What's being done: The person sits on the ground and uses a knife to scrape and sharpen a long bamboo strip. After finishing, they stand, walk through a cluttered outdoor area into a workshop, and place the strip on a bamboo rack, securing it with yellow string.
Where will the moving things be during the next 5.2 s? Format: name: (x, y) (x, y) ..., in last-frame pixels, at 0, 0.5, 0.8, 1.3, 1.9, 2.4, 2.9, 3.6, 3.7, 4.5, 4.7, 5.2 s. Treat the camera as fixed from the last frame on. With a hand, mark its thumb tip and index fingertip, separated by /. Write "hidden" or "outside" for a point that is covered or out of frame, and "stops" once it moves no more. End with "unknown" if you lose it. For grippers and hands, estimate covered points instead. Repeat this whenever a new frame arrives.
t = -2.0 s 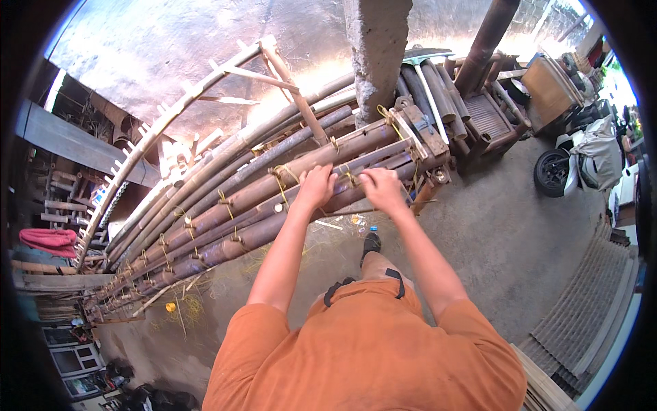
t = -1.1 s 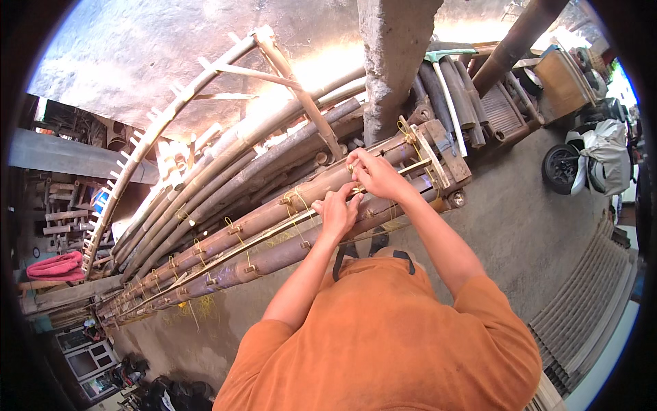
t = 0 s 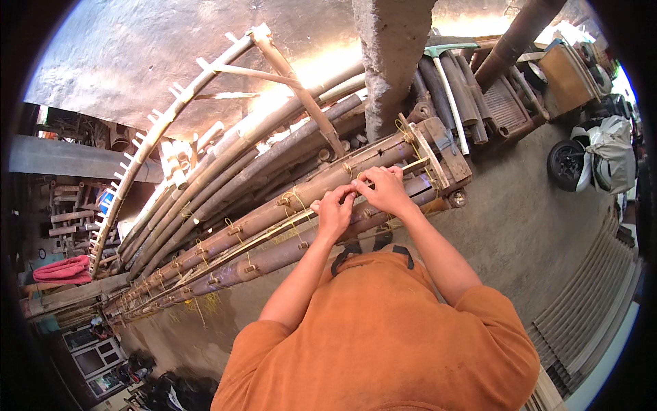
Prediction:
yellow string: (355, 186) (355, 184) (355, 183) (355, 186) (356, 185) (357, 184) (351, 186) (361, 183) (358, 189) (379, 198) (395, 184) (497, 237)
yellow string: (410, 137) (410, 137) (410, 137) (410, 137) (410, 137) (410, 137) (410, 137) (410, 137) (410, 137) (410, 137) (410, 137) (416, 160)
left hand: (355, 194)/(355, 190) (354, 187)/(355, 190) (357, 197)/(352, 189) (357, 199)/(353, 189) (353, 187)/(355, 189) (353, 191)/(352, 189) (364, 198)/(355, 188) (353, 186)/(353, 188) (353, 187)/(352, 189) (341, 147)/(338, 146) (356, 119)/(346, 123) (399, 126)/(389, 128)
right hand: (359, 184)/(361, 183) (363, 182)/(363, 182) (362, 174)/(363, 175) (361, 176)/(364, 176) (360, 177)/(362, 177) (359, 169)/(362, 170) (357, 168)/(359, 169) (364, 170)/(361, 172) (363, 199)/(363, 203) (401, 225)/(402, 225) (426, 199)/(442, 196) (433, 190)/(429, 192)

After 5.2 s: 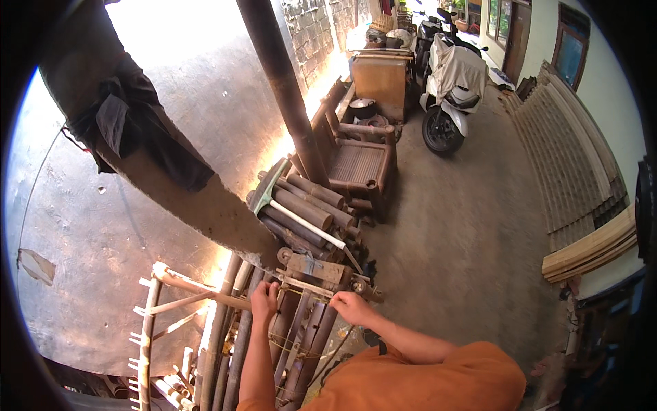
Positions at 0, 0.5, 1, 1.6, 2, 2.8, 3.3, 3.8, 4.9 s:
long thin bamboo strip: (288, 368) (288, 368) (288, 368) (288, 368) (288, 368) (288, 368) (288, 368) (288, 368) (266, 409)
yellow string: (303, 295) (286, 298) (291, 306) (290, 314) (306, 310) (320, 313) (381, 315) (382, 356) (309, 312)
left hand: (275, 283)/(272, 289) (267, 306)/(263, 314) (277, 312)/(282, 318) (275, 326)/(279, 325) (290, 317)/(292, 316) (327, 317)/(321, 297) (412, 382)/(419, 333) outside/(225, 406) (307, 319)/(298, 315)
right hand: (332, 302)/(333, 305) (313, 289)/(315, 290) (325, 292)/(327, 293) (325, 311)/(327, 310) (321, 310)/(322, 308) (333, 306)/(334, 307) (393, 305)/(377, 326) (552, 192)/(544, 182) (321, 313)/(322, 309)

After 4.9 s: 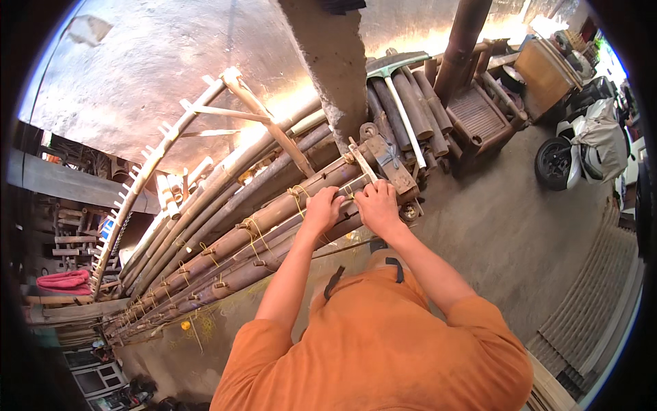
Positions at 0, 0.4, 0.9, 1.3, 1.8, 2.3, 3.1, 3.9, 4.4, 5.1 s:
long thin bamboo strip: (241, 256) (244, 249) (238, 270) stops
yellow string: (349, 192) (358, 177) (362, 173) (356, 168) (372, 191) (356, 174) (313, 194) stops
yellow string: (254, 235) (254, 235) (254, 235) (254, 235) (254, 235) (254, 235) (254, 235) (199, 267) (145, 355) outside
left hand: (343, 197)/(338, 188) (357, 189)/(353, 180) (360, 176)/(360, 177) (359, 173)/(362, 175) (359, 176)/(361, 177) (331, 132)/(329, 134) (201, 203)/(200, 205) (209, 265)/(217, 258) (149, 368)/(163, 366) (92, 372)/(90, 372)
right hand: (361, 202)/(365, 199) (363, 165)/(366, 169) (378, 169)/(374, 174) (363, 170)/(363, 167) (379, 218)/(383, 221) (378, 225)/(385, 227) (316, 261)/(319, 262) (208, 265)/(215, 258) (163, 314)/(159, 307) (457, 317)/(457, 303)

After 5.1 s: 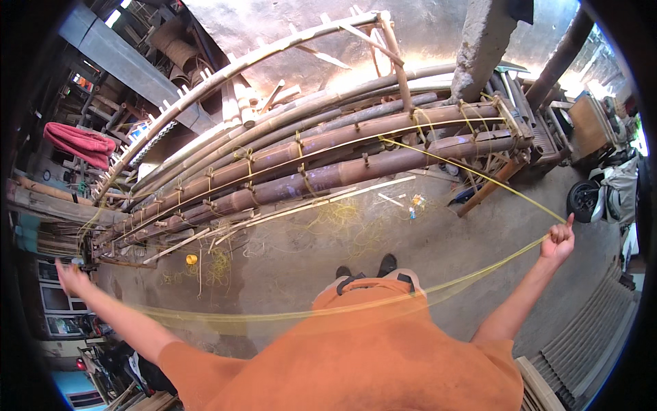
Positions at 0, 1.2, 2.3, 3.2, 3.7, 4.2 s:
yellow string: (441, 286) (382, 151) (361, 143) (362, 135) (362, 147) (361, 142)
left hand: (62, 259)/(59, 258) (270, 146)/(272, 146) (341, 157)/(338, 148) (361, 146)/(361, 148) (358, 145)/(360, 147) (360, 109)/(356, 111)
right hand: (567, 226)/(568, 213) (418, 169)/(419, 164) (372, 152)/(377, 153) (365, 142)/(364, 140) (363, 168)/(367, 172) (367, 179)/(367, 182)

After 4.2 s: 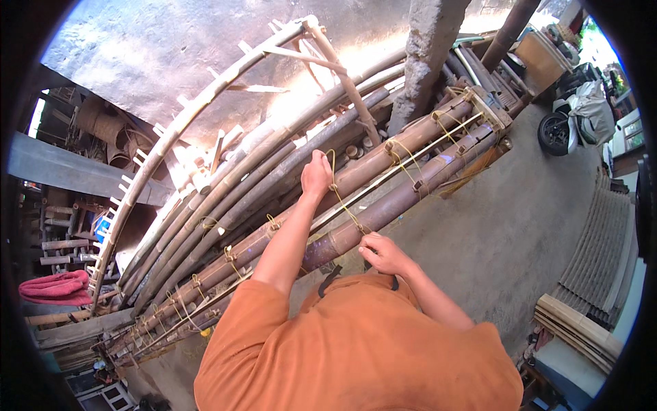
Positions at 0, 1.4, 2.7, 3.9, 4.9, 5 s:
long thin bamboo strip: (246, 275) (246, 275) (246, 275) (246, 276) (268, 257) (268, 257)
yellow string: (273, 223) (269, 229) (406, 282) (291, 237) stops
left hand: (327, 156)/(323, 158) (262, 230)/(265, 225) (227, 370)/(215, 358) (294, 240)/(295, 238) (270, 189)/(270, 190) (273, 189)/(270, 187)
right hand: (365, 245)/(366, 247) (272, 243)/(279, 246) (481, 244)/(483, 237) (294, 240)/(296, 234) (303, 283)/(309, 283) (304, 281)/(310, 282)

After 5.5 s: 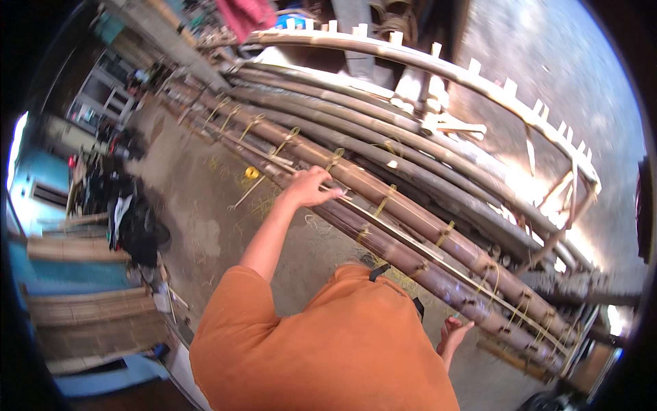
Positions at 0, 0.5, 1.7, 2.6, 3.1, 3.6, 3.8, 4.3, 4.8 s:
long thin bamboo strip: (385, 226) (395, 224) (417, 228) (417, 228) (417, 228) (445, 259) (444, 261) (464, 268) (469, 274)
yellow string: (384, 202) (384, 202) (436, 259) (475, 378) (446, 356) (429, 260) (412, 287) (432, 252) (440, 246)
left hand: (340, 192)/(330, 178) (340, 199)/(336, 190) (437, 254)/(446, 259) (319, 154)/(329, 139) (218, 190)/(222, 172) (420, 264)/(426, 258) (403, 301)/(412, 296) (426, 257)/(431, 248) (430, 252)/(429, 248)
right hand: (474, 322)/(454, 320) (462, 316)/(446, 317) (449, 256)/(448, 255) unknown

